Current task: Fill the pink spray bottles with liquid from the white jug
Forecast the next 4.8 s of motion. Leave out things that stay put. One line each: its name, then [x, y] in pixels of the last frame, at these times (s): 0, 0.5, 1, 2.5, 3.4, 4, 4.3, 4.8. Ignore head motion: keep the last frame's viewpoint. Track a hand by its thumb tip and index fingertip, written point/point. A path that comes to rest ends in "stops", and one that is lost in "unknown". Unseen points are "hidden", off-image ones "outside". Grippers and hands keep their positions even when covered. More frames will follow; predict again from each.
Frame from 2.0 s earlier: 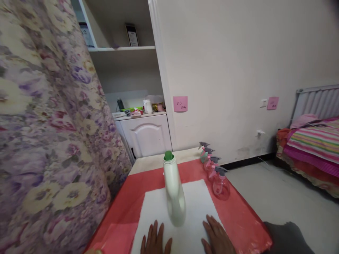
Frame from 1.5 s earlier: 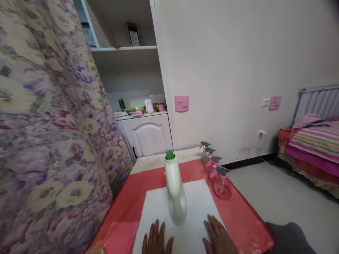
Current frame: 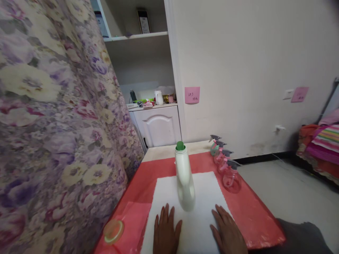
left hand: [177, 221]/[173, 208] [177, 221]/[173, 208] [177, 221]/[173, 208] [176, 220]/[173, 207] [205, 231]/[201, 207] [207, 222]/[195, 195] [212, 216]/[196, 187] [210, 206]/[189, 179]
right hand: [211, 226]/[214, 211] [212, 226]/[214, 211] [212, 226]/[214, 211] [211, 225]/[214, 211] [218, 223]/[217, 204] [223, 220]/[228, 190] [231, 209]/[239, 179] [234, 200]/[239, 170]

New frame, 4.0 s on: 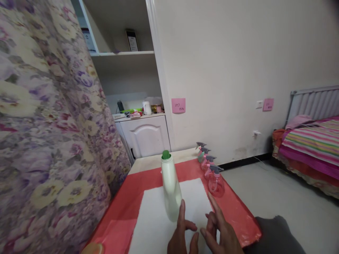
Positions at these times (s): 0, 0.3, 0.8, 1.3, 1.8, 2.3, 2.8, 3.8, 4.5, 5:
left hand: [190, 231]/[180, 204] [193, 223]/[179, 196] [191, 212]/[172, 188] [192, 210]/[172, 186] [192, 208]/[173, 185] [195, 207]/[177, 183] [187, 215]/[180, 193] [158, 229]/[153, 216] [158, 230]/[153, 218] unknown
right hand: [204, 225]/[209, 196] [210, 213]/[215, 184] [212, 204]/[215, 175] [210, 204]/[213, 174] [210, 202]/[213, 173] [212, 201]/[215, 172] [208, 207]/[202, 190] [209, 228]/[203, 215] [217, 192]/[225, 179] [215, 193]/[222, 177]

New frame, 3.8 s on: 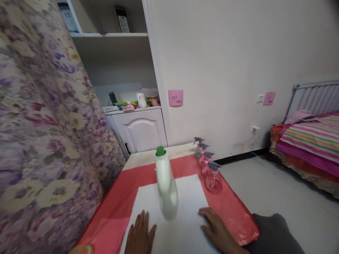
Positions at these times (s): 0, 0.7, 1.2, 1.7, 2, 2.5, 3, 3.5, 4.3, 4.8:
pink spray bottle: [213, 182] [215, 182] [214, 181] [215, 182] [214, 191] [203, 240] [204, 249] [205, 247] outside outside
grey and pink spray head with tube: [213, 167] [213, 167] [213, 166] [213, 168] [211, 175] [194, 206] [195, 223] [198, 223] [198, 226] [198, 222]
right hand: [205, 227]/[199, 214] [214, 190]/[223, 176] [212, 190]/[219, 174] [212, 190]/[218, 176] [211, 201]/[214, 182] outside/[191, 216] [194, 223]/[183, 221] [197, 226]/[187, 224] [201, 233]/[186, 232] [197, 241]/[184, 232]

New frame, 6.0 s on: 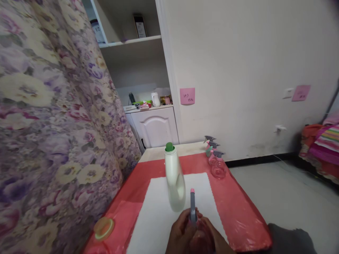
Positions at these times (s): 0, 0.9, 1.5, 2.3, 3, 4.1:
grey and pink spray head with tube: [193, 207] [193, 207] [191, 206] [184, 199] [201, 208] [149, 183]
left hand: [198, 223]/[197, 213] [199, 221]/[196, 214] [198, 221]/[195, 213] [193, 213]/[190, 204] [201, 225]/[204, 209] [155, 192]/[155, 181]
right hand: [200, 249]/[192, 218] outside/[192, 219] outside/[193, 218] outside/[194, 222] outside/[193, 221] [195, 247]/[190, 227]

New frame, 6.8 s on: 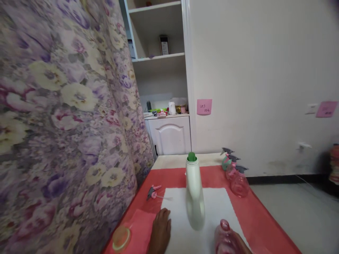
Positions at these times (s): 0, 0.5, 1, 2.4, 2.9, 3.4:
pink spray bottle: hidden [229, 230] hidden [207, 153] stops

